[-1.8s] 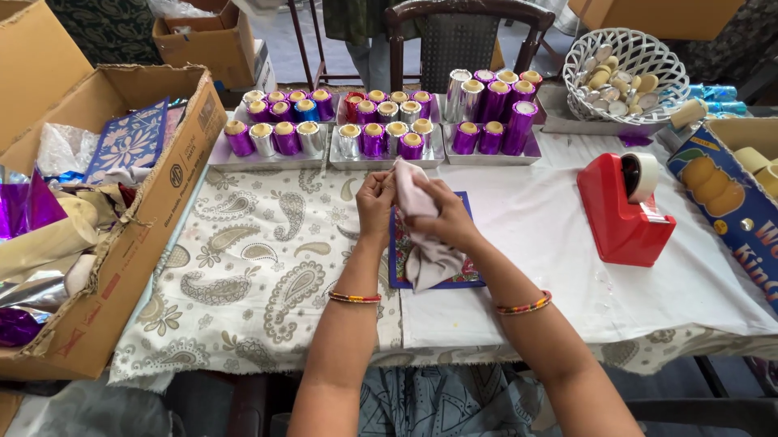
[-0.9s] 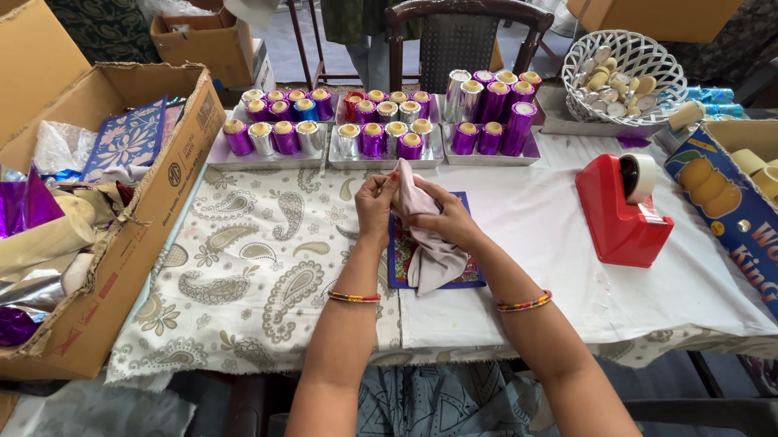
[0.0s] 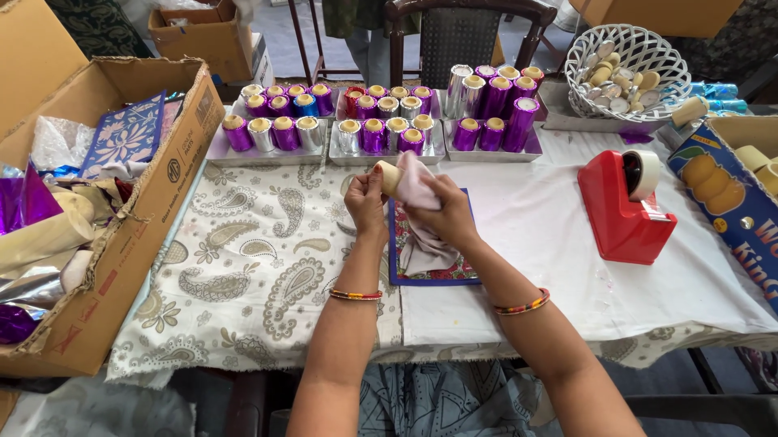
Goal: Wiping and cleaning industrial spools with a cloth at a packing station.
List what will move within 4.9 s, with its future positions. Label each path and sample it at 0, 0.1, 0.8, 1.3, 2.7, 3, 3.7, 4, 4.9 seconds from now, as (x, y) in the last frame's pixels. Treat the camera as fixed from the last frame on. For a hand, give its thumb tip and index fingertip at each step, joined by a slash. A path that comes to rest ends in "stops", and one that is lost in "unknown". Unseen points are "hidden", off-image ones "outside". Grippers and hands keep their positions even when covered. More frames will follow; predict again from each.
pale pink cloth: (422, 218) (423, 224) (417, 218) (422, 227) (417, 218) (417, 222) (420, 234) (425, 235) (416, 221)
left hand: (376, 168)/(378, 178) (378, 170)/(379, 179) (393, 177)/(398, 178) (393, 174)/(400, 178) (390, 175)/(393, 178) (393, 176)/(396, 178) (391, 176)/(393, 182) (388, 173)/(391, 178) (395, 176)/(396, 180)
right hand: (410, 208)/(414, 181) (411, 205)/(419, 179) (411, 227)/(412, 176) (411, 225)/(413, 172) (414, 230)/(409, 169) (414, 232)/(406, 178) (414, 228)/(410, 177) (411, 221)/(415, 170) (413, 233)/(409, 177)

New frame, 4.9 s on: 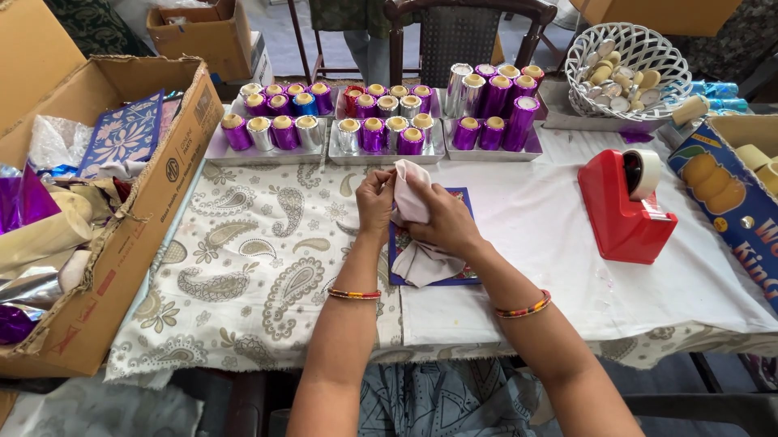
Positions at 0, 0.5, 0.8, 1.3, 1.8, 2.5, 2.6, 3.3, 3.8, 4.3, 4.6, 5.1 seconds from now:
pale pink cloth: (416, 218) (425, 231) (420, 218) (427, 229) (418, 217) (427, 229) (418, 218) (426, 230) (419, 211) (416, 220) (418, 217) (421, 215)
right hand: (413, 231)/(409, 174) (412, 218)/(413, 164) (415, 225)/(411, 167) (410, 219)/(416, 170) (413, 226)/(415, 167) (411, 217)/(416, 164) (414, 227)/(412, 170) (413, 212)/(415, 173) (414, 224)/(412, 172) (413, 231)/(412, 171) (413, 227)/(416, 164) (416, 225)/(417, 164)

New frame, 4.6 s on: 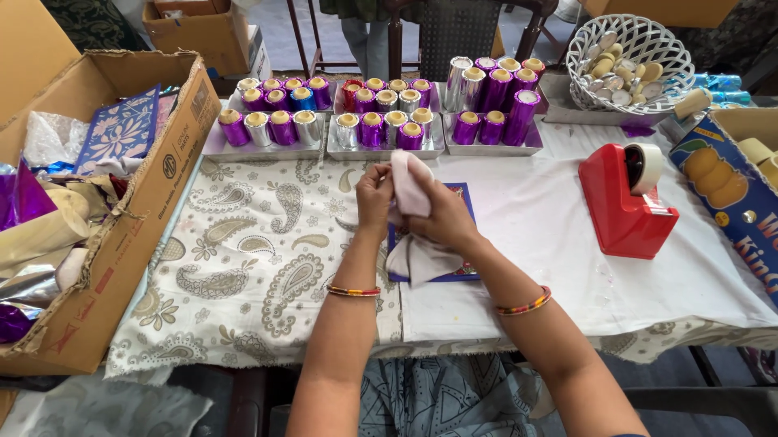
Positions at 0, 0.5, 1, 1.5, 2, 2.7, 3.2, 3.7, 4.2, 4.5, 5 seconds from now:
cream cylindrical spool: hidden hidden hidden (384, 172) (397, 177) (401, 177) (404, 178) (404, 176) (410, 176) stops
left hand: (394, 170)/(396, 171) (401, 172)/(402, 170) (378, 168)/(384, 169) (373, 161)/(378, 173) (388, 168)/(389, 174) (402, 173)/(402, 176) (405, 174)/(404, 180) stops
right hand: (410, 222)/(414, 159) (413, 220)/(415, 158) (412, 218)/(400, 181) (407, 208)/(405, 178) (405, 212)/(415, 174) (410, 223)/(412, 165) (413, 222)/(417, 178) (416, 221)/(431, 181) (418, 213)/(427, 185) (419, 214)/(431, 187) (419, 210)/(431, 178)

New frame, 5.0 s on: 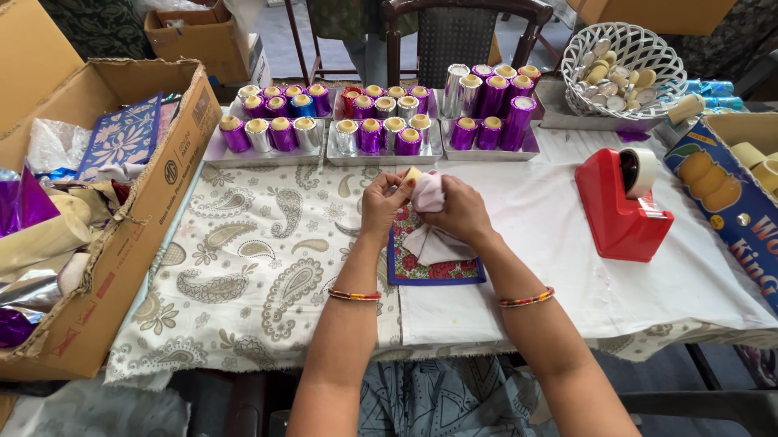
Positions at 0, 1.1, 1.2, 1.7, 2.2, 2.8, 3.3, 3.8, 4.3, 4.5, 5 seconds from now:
cream cylindrical spool: (411, 178) (396, 169) (395, 172) (402, 174) (405, 170) (401, 173) (402, 176) (403, 179) (404, 181) (406, 180) (400, 174)
left hand: (410, 181)/(405, 185) (388, 169)/(386, 169) (392, 170)/(389, 168) (408, 180)/(393, 159) (410, 179)/(403, 155) (414, 179)/(406, 161) (403, 176)/(404, 171) (401, 173)/(401, 180) (398, 173)/(399, 180) (404, 174)/(402, 181) (395, 175)/(380, 166)
right hand: (419, 213)/(432, 181) (414, 215)/(409, 167) (414, 220)/(410, 164) (407, 221)/(425, 159) (411, 215)/(430, 156) (410, 221)/(416, 169) (411, 227)/(416, 166) (414, 225)/(419, 173) (416, 223)/(426, 186) (416, 218)/(429, 183) (414, 209)/(432, 167)

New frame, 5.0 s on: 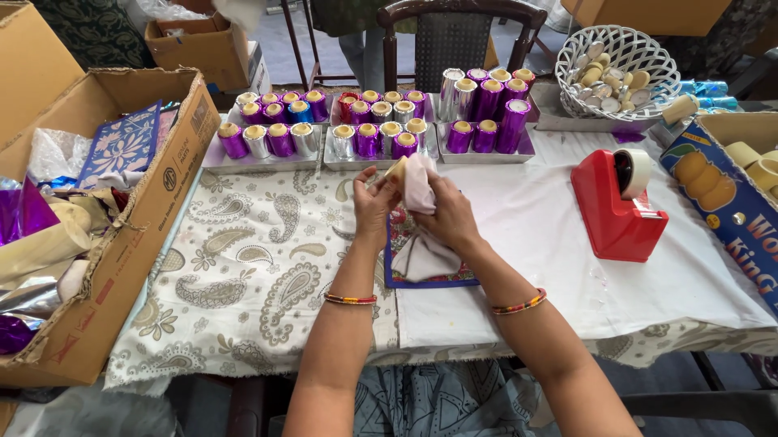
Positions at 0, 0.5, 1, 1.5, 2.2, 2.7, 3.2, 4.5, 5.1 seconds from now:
cream cylindrical spool: (396, 177) (378, 181) (417, 215) (443, 199) hidden hidden hidden hidden (389, 194)
pale pink cloth: (421, 211) (422, 220) (431, 186) (469, 206) (414, 182) (418, 197) (439, 196) (416, 213) (404, 222)
left hand: (392, 178)/(377, 169) (357, 168)/(369, 162) (415, 188)/(414, 185) (447, 213)/(437, 182) (385, 171)/(392, 183) (393, 177)/(396, 178) (436, 197)/(425, 192) (411, 184)/(407, 187) (376, 173)/(385, 187)
right hand: (411, 212)/(427, 169) (412, 209)/(412, 194) (428, 191)/(433, 174) (465, 158)/(470, 159) (419, 207)/(421, 168) (410, 229)/(419, 193) (438, 180)/(430, 180) (407, 235)/(418, 164) (409, 240)/(398, 180)

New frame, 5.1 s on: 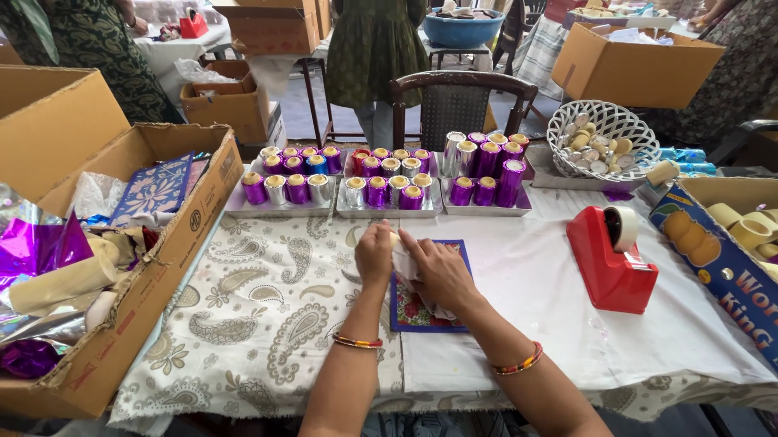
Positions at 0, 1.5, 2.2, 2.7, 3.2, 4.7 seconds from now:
cream cylindrical spool: (395, 240) (443, 250) (432, 261) (444, 257) (419, 256) (427, 248)
pale pink cloth: (408, 267) (467, 247) (446, 245) (474, 239) (412, 223) (440, 281)
left hand: (383, 221)/(391, 234) (436, 239)/(441, 233) (427, 236)/(435, 232) (444, 241)/(446, 238) (411, 230)/(420, 225) (414, 236)/(422, 233)
right hand: (413, 284)/(403, 228) (471, 217)/(482, 206) (436, 230)/(454, 208) (477, 215)/(495, 190) (411, 232)/(409, 217) (425, 241)/(425, 237)

